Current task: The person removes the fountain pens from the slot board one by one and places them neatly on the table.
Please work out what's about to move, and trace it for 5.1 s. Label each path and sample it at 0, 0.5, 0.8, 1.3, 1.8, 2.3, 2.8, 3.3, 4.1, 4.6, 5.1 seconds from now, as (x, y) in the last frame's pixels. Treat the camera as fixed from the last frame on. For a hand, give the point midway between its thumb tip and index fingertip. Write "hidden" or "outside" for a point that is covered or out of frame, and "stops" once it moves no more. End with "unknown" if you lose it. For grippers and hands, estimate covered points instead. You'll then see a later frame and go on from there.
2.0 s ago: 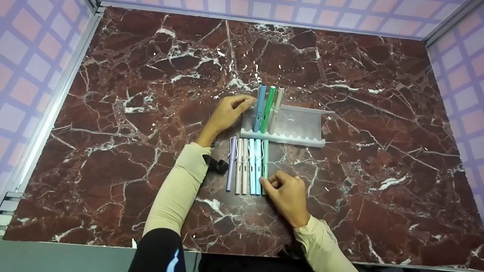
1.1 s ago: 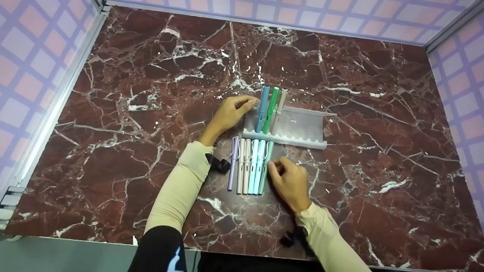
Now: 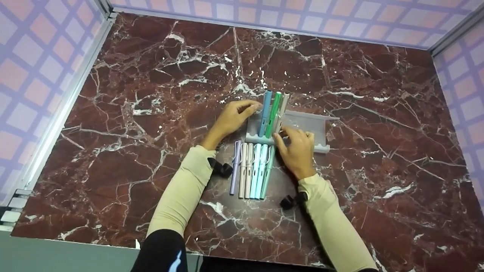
pale pinkish-gray fountain pen: (281, 116) (296, 117) (312, 119) (353, 125) (353, 130) (352, 143) (336, 142) (297, 133) (291, 150) (284, 169) (282, 170)
right hand: (274, 128) (284, 125) (301, 126) (337, 132) (338, 137) (336, 151) (321, 149) (288, 143) (281, 161) (275, 180) (274, 183)

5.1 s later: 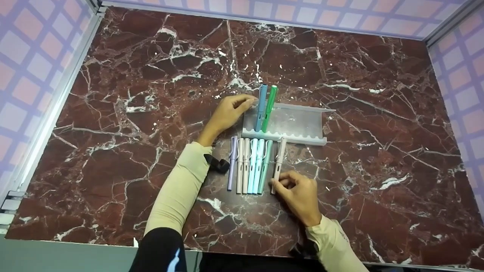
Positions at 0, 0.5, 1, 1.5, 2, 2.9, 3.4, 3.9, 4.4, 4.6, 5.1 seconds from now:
bright green fountain pen: (269, 109) (269, 109) (269, 109) (269, 109) (269, 109) (270, 109) (271, 108) (286, 111) (329, 113) (349, 113) (354, 120)
right hand: (271, 177) (271, 178) (272, 168) (271, 166) (279, 148) (265, 119) (264, 120) (278, 118) (319, 118) (335, 120) (339, 128)

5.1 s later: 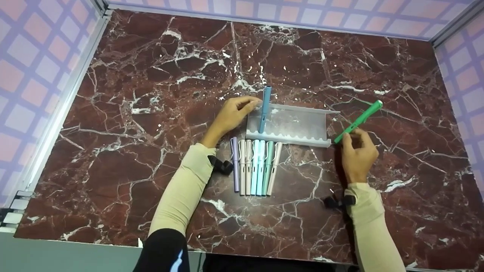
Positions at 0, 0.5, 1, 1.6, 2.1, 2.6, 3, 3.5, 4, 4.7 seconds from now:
bright green fountain pen: (358, 122) (358, 149) (313, 145) (294, 148) (285, 176) (283, 171) stops
right hand: (344, 129) (342, 156) (301, 153) (285, 158) (279, 186) (277, 180) (281, 173) (289, 149) (267, 117) (260, 118)

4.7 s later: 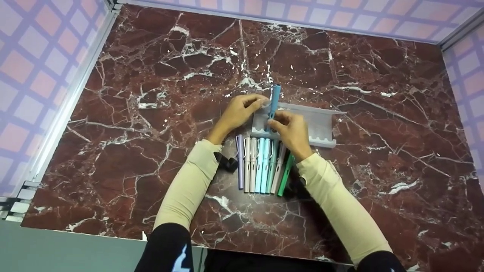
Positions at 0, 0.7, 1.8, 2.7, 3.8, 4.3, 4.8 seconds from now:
steel blue fountain pen: (274, 107) (303, 112) (359, 124) (352, 158) (316, 172) (306, 173) (297, 171)
right hand: (266, 116) (292, 118) (340, 127) (341, 160) (309, 175) (300, 178) (290, 176)

